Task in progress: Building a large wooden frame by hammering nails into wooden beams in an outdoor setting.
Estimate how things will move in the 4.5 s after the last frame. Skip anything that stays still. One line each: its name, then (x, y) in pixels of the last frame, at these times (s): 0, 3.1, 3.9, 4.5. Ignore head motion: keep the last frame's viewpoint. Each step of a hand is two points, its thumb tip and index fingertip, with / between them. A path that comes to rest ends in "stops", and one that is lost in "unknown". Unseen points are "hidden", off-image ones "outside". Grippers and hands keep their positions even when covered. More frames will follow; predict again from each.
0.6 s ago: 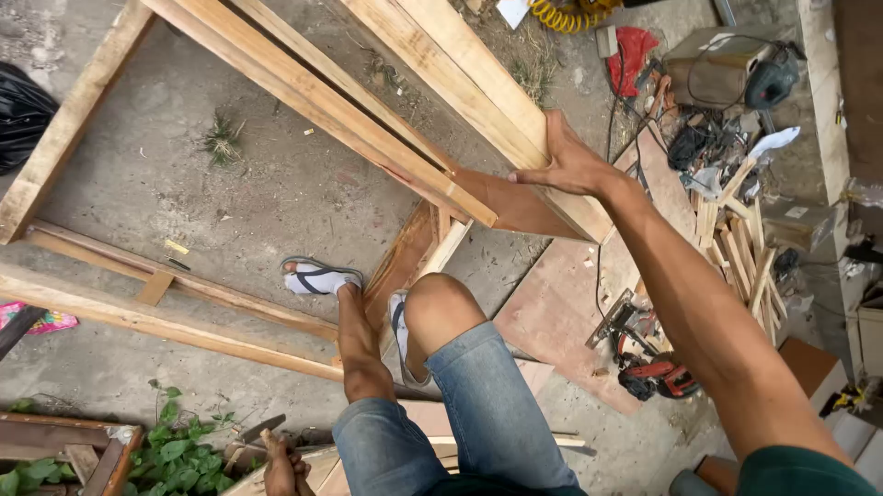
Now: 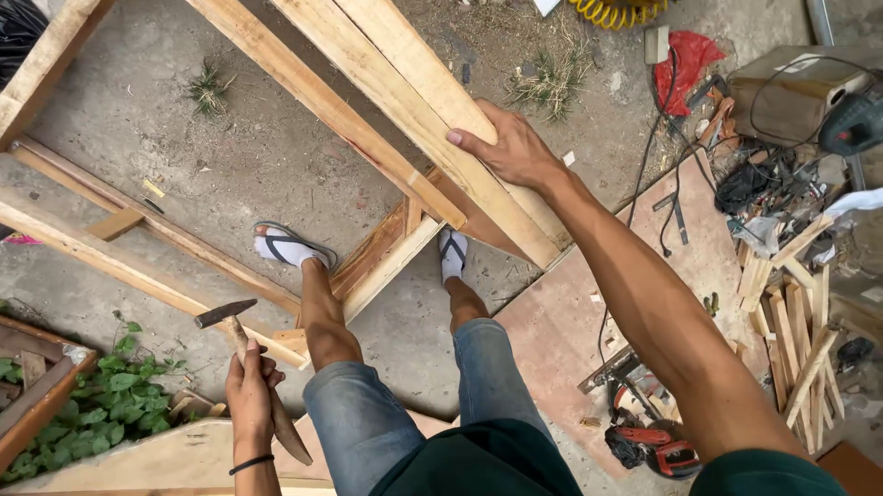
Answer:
large wooden frame: (310, 172) (305, 185) (261, 47) outside
wooden-handled hammer: (252, 369) (299, 333) stops
left hand: (256, 342)/(270, 352) (260, 341)/(282, 331) (464, 284)/(436, 296) (95, 282)/(137, 272)
right hand: (452, 136)/(462, 119) (564, 32)/outside (274, 247)/(295, 158) (265, 232)/(307, 185)

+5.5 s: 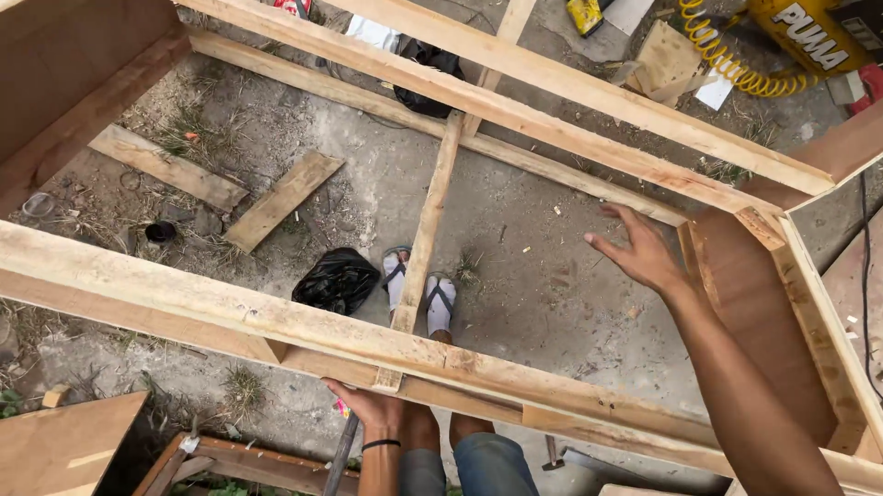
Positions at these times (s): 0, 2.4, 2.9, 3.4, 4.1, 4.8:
large wooden frame: (435, 220) (394, 311) (393, 311) (407, 324) (381, 406) (412, 463)
right hand: (588, 240)/(604, 205) (447, 271)/(452, 249) (450, 280)/(457, 257) (433, 458)/(445, 448) (471, 424)/(491, 401) (482, 476)/(492, 425)

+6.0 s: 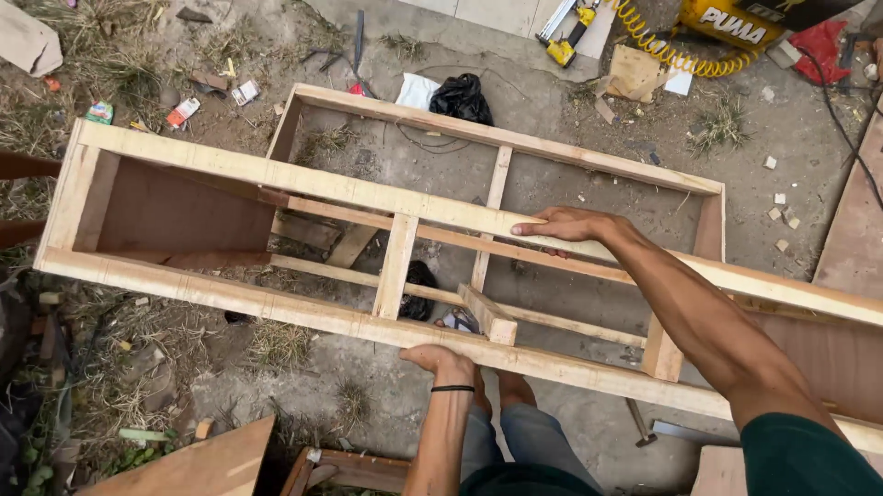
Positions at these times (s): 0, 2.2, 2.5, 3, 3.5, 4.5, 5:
large wooden frame: (469, 262) hidden (465, 233) (441, 246) (480, 246) stops
black plastic bag of nails: (417, 292) (414, 317) (425, 334) (410, 339) (401, 340) (441, 358) (441, 358)
left hand: (397, 352)/(418, 317) (426, 370)/(421, 372) (446, 377)/(446, 377) (435, 341)/(429, 343) (436, 377)/(420, 369) (518, 433)/(519, 423) (418, 372)/(412, 363)

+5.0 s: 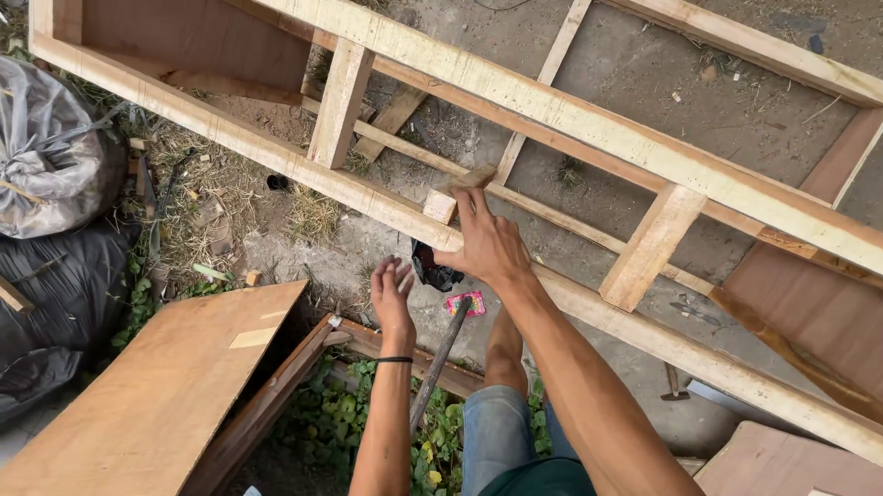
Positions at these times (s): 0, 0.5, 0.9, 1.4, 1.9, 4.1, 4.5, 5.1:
small bunch of metal nails: hidden hidden hidden hidden hidden (432, 237) (414, 251) (335, 263)
left hand: (391, 271)/(392, 262) (436, 188)/(447, 166) (442, 207)/(428, 181) (437, 192)/(412, 190) (428, 191)/(408, 178) unknown
right hand: (435, 258)/(460, 189) (437, 245)/(470, 190) (431, 249)/(467, 191) (426, 242)/(459, 181) (420, 227)/(473, 206) (429, 241)/(434, 242) (405, 262)/(406, 257) (331, 262)/(337, 262)

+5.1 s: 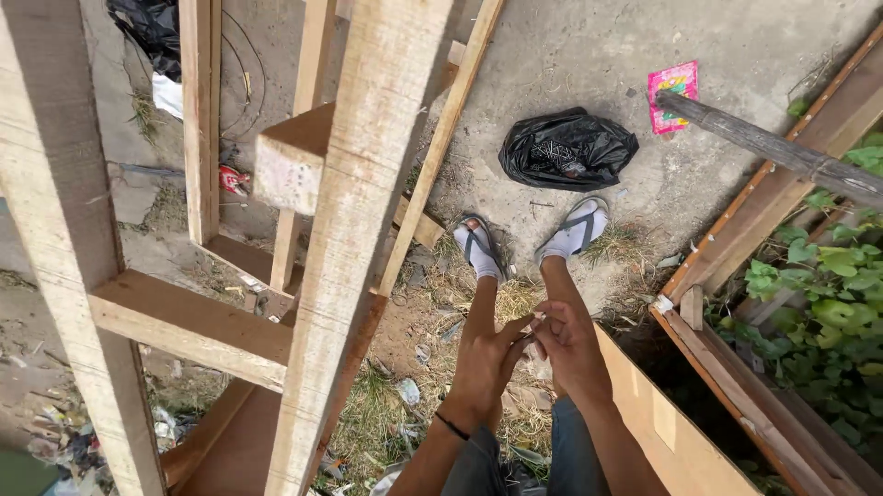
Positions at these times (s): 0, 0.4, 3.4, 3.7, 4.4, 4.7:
left hand: (525, 343)/(529, 316) (414, 365)/(412, 360) outside outside outside outside
right hand: (537, 324)/(539, 314) (591, 368)/(591, 375) unknown

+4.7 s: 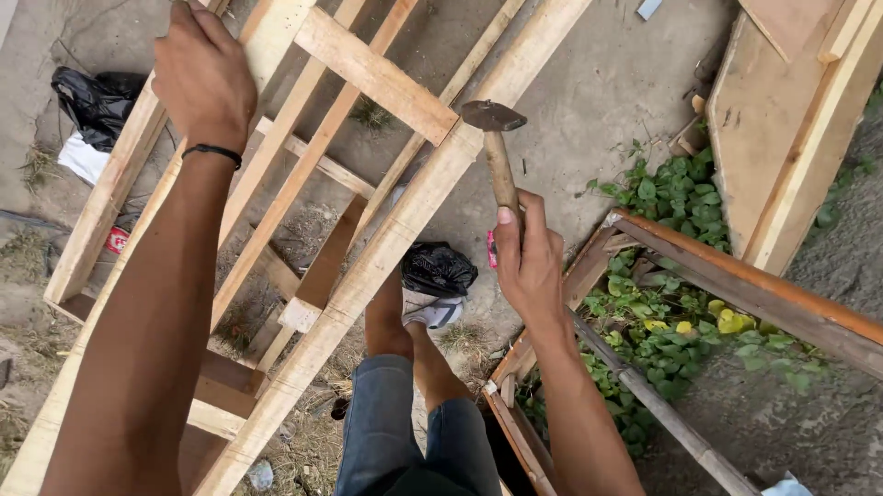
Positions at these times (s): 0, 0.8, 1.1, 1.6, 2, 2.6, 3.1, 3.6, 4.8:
wooden-handled hammer: (502, 172) (453, 281) (398, 251) (395, 251) (390, 238) (387, 241) (436, 252) (502, 239) (475, 234)
small bunch of metal nails: hidden hidden hidden (476, 140) (502, 163) (497, 162) (492, 171) (493, 176) (486, 175)
left hand: (198, 8)/(204, 32) (191, 11)/(182, 15) (185, 11)/(170, 7) (475, 143)/(484, 118) (489, 167)/(486, 162) (485, 166)/(483, 164) (480, 172)/(484, 170) (483, 175)/(484, 173) (477, 176)/(476, 173)
right hand: (505, 211)/(509, 200) (459, 317)/(473, 288) (404, 298)/(415, 276) (388, 288)/(398, 281) (378, 281)/(389, 268) (376, 280)/(390, 268) (424, 289)/(401, 278) (494, 269)/(460, 256) (465, 273)/(437, 268)

